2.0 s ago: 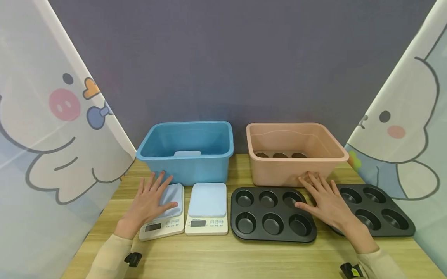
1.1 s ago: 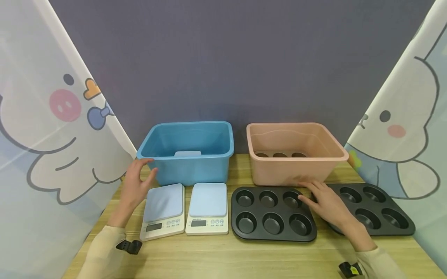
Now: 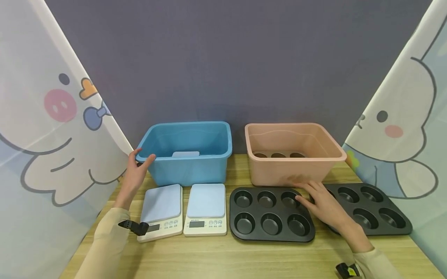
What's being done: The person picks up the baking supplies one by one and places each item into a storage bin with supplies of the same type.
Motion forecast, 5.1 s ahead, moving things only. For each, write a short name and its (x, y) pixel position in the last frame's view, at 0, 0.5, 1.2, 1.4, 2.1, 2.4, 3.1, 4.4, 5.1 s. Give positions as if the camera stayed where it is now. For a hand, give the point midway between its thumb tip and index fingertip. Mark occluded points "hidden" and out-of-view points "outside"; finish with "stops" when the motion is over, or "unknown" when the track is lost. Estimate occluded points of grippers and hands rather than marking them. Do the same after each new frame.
right hand: (299, 195) (287, 191) (257, 185) (249, 185) (228, 187) (221, 190) (216, 193) (219, 199) (215, 192)

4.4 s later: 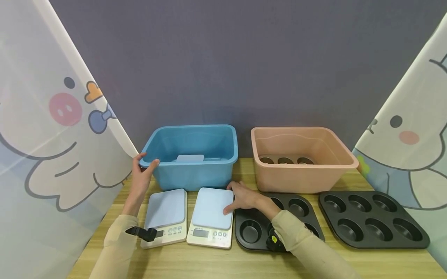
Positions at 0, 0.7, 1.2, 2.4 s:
white digital kitchen scale with pale blue top: (212, 217) (211, 216) (211, 208) (210, 178)
right hand: (224, 205) (220, 199) (219, 191) (225, 160)

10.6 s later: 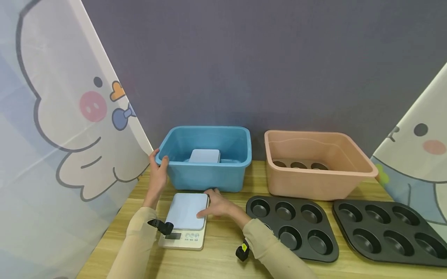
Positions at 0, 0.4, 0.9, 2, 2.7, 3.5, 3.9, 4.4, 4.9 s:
white digital kitchen scale with pale blue top: (186, 220) (190, 221) (194, 220) (197, 212) (196, 200) (196, 181) (198, 165) (197, 150) (201, 138)
right hand: (198, 208) (204, 208) (206, 205) (208, 195) (210, 184) (212, 166) (216, 150) (217, 134) (221, 122)

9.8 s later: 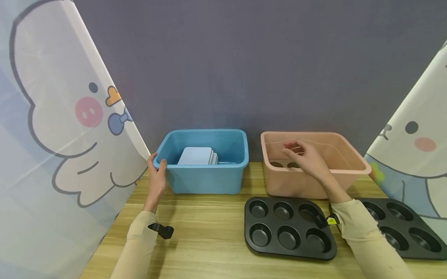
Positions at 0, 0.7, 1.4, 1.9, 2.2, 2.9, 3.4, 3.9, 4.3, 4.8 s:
left hand: (155, 157) (154, 157) (154, 157) (154, 157) (154, 157) (154, 156) (156, 157) (158, 164) (180, 174) (201, 184)
right hand: (286, 148) (310, 152) (344, 154) (361, 159) stops

